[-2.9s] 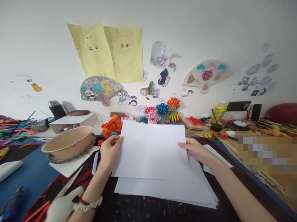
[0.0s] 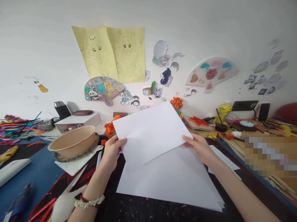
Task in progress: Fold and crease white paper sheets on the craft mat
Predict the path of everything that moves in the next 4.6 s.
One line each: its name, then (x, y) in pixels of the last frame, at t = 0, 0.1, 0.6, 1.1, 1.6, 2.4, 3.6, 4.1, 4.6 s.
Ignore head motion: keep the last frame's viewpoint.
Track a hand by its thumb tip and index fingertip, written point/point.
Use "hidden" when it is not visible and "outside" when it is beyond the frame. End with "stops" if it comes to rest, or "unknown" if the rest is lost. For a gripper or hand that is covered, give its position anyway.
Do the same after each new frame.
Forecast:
large white paper sheet: (151, 132) (157, 134) (176, 179) (165, 174) (161, 173) (151, 181) (167, 176) stops
small white paper strip: hidden hidden hidden hidden hidden hidden (212, 160) (215, 159) (169, 145)
left hand: (129, 140)/(128, 135) (132, 143)/(132, 140) (144, 145)/(143, 153) (138, 142)/(132, 147) (140, 144)/(143, 134) (137, 150)/(138, 142) (140, 152)/(141, 146) (141, 153)/(141, 151) (145, 150)/(144, 151)
right hand: (183, 136)/(181, 136) (188, 133)/(187, 132) (181, 137)/(179, 135) (174, 145)/(169, 141) (172, 147)/(165, 144) (167, 152)/(165, 144) (205, 152)/(207, 150) (209, 155)/(217, 155) (175, 143)/(174, 145)

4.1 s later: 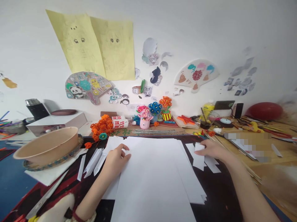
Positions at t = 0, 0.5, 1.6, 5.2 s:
small white paper strip: (199, 156) (157, 145) (145, 161) (150, 165)
left hand: (129, 155)/(129, 153) (133, 152)/(132, 153) (136, 156)/(132, 166) (138, 169)/(140, 161)
right hand: (194, 152)/(201, 152) (163, 143)/(162, 144) (156, 169)/(147, 170) unknown

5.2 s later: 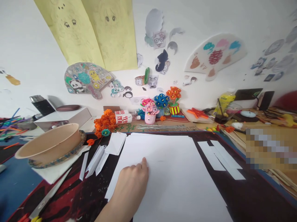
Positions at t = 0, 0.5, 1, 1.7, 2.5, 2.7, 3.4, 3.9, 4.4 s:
small white paper strip: (155, 165) (156, 165) (152, 164) (149, 158) (151, 161) (151, 161) (155, 161) (157, 162) (158, 161)
left hand: (141, 170)/(145, 160) (138, 173)/(144, 160) (139, 174)/(145, 163) (134, 166)/(137, 156) (132, 177)/(143, 159) (132, 177)/(143, 160) (136, 172)/(147, 159) (141, 168)/(148, 157) (144, 157)/(146, 150)

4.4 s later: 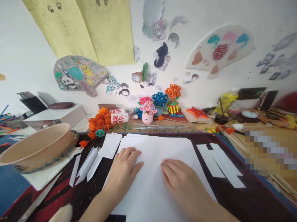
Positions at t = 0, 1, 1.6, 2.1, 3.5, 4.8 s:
small white paper strip: (154, 166) (166, 156) (164, 160) stops
left hand: (139, 162)/(141, 154) (155, 162)/(151, 157) (153, 163)/(152, 157) (155, 165)/(155, 157) stops
right hand: (167, 169)/(160, 168) (174, 165)/(174, 156) (172, 163)/(172, 157) (172, 160)/(167, 157) (173, 158)/(170, 155) (175, 159)/(171, 155)

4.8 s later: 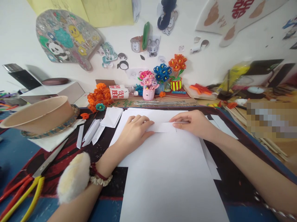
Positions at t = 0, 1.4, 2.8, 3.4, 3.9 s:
left hand: (153, 132)/(154, 125) (148, 120)/(150, 118) (147, 120)/(150, 122) stops
right hand: (174, 125)/(170, 123) (175, 119)/(175, 118) (175, 129)/(171, 118) (175, 127)/(171, 119) (176, 125)/(172, 119)

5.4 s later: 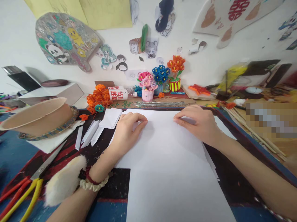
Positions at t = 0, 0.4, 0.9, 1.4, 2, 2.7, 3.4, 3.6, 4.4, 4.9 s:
small white paper strip: (161, 123) (161, 123) (161, 123) (160, 124) (159, 127) (161, 127) (161, 128) stops
left hand: (145, 122)/(146, 125) (148, 125)/(148, 123) (147, 123)/(148, 124) (148, 125)/(148, 126) (148, 125)/(148, 127) (151, 129)/(155, 129) (152, 131)/(150, 127) (151, 131)/(150, 129) (152, 130)/(152, 130) (151, 129)/(151, 132)
right hand: (176, 119)/(176, 124) (175, 120)/(176, 125) (175, 121)/(176, 125) (173, 122)/(173, 126) (170, 125)/(171, 127) (169, 125)/(171, 127) (170, 124)/(174, 128) (172, 125)/(174, 128) (160, 130)/(163, 132) (165, 129)/(168, 133)

